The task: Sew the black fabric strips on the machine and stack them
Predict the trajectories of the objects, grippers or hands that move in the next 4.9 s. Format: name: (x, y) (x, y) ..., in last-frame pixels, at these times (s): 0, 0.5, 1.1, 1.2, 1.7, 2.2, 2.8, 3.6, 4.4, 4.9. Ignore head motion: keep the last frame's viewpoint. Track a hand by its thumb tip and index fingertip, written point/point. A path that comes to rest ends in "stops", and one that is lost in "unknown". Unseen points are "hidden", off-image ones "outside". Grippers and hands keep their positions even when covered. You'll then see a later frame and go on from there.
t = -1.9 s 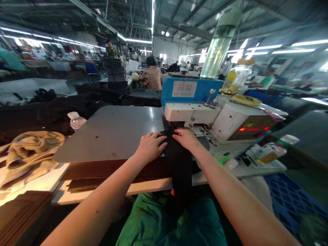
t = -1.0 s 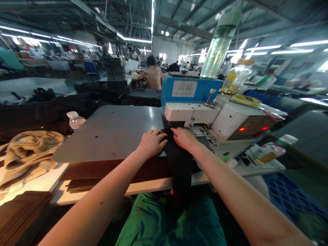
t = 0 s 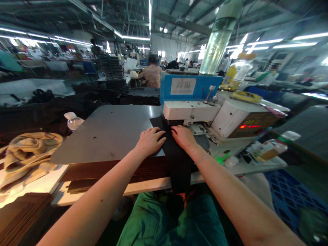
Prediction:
black fabric strip: (177, 156) (176, 152) (173, 146) (172, 145) (172, 143) (169, 138) (166, 131) (150, 117) (150, 194) (119, 188)
left hand: (165, 137)/(165, 132) (166, 138)/(166, 133) (166, 138)/(166, 132) (166, 138)/(166, 132) (166, 138)/(166, 133) (166, 138)/(166, 133) (165, 138)/(165, 131) (146, 129)/(151, 127) unknown
right hand: (172, 130)/(171, 128) (173, 130)/(170, 129) (173, 130)/(171, 129) (173, 130)/(171, 128) (173, 131)/(171, 129) (173, 130)/(171, 129) (173, 130)/(171, 130) (177, 135)/(173, 134) (161, 220)/(155, 223) (182, 172)/(178, 171)

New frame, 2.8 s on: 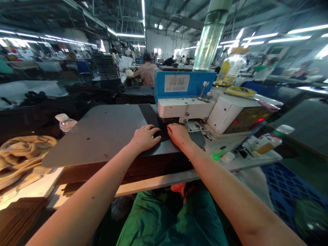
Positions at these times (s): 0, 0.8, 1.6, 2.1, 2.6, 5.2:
black fabric strip: (161, 130) (144, 116) (146, 193) (114, 189) (142, 170) hidden
left hand: (161, 136)/(160, 130) (141, 128)/(147, 126) unknown
right hand: (168, 128)/(167, 129) (172, 134)/(168, 132) (158, 218)/(151, 222) (178, 170)/(175, 169) (159, 172)/(156, 165) unknown

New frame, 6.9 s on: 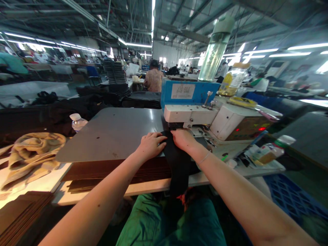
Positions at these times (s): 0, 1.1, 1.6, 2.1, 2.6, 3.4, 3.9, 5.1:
black fabric strip: (179, 164) (178, 162) (177, 157) (176, 154) (174, 150) (171, 145) (169, 142) (159, 121)
left hand: (165, 143)/(167, 138) (165, 139)/(166, 135) (166, 140)/(166, 135) (166, 140)/(166, 135) (166, 140)/(166, 135) (166, 140)/(167, 135) (167, 140)/(167, 135) (158, 130)/(161, 127)

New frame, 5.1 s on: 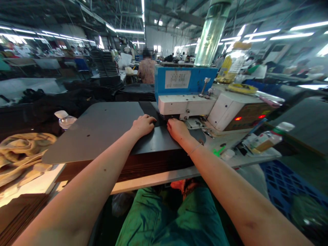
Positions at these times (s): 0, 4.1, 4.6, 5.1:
tea bottle with white cap and green neck label: (269, 139) (276, 135) (316, 146) (251, 197)
right hand: (168, 124)/(167, 125) (274, 126)/(280, 123) (319, 137)/(325, 134) (224, 165)/(217, 158)

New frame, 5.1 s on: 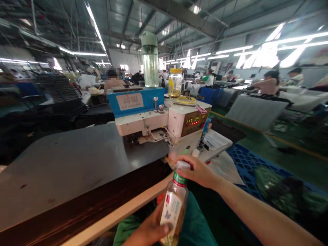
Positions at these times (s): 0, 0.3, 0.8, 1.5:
tea bottle with white cap and green neck label: (174, 205) (163, 205) (161, 208) (160, 217)
left hand: (167, 225)/(172, 199) (165, 219)/(166, 194) (164, 222)/(163, 197) (159, 233)/(166, 206)
right hand: (177, 173)/(174, 166) (161, 166)/(160, 166) (158, 168)/(168, 172) (158, 172)/(162, 177)

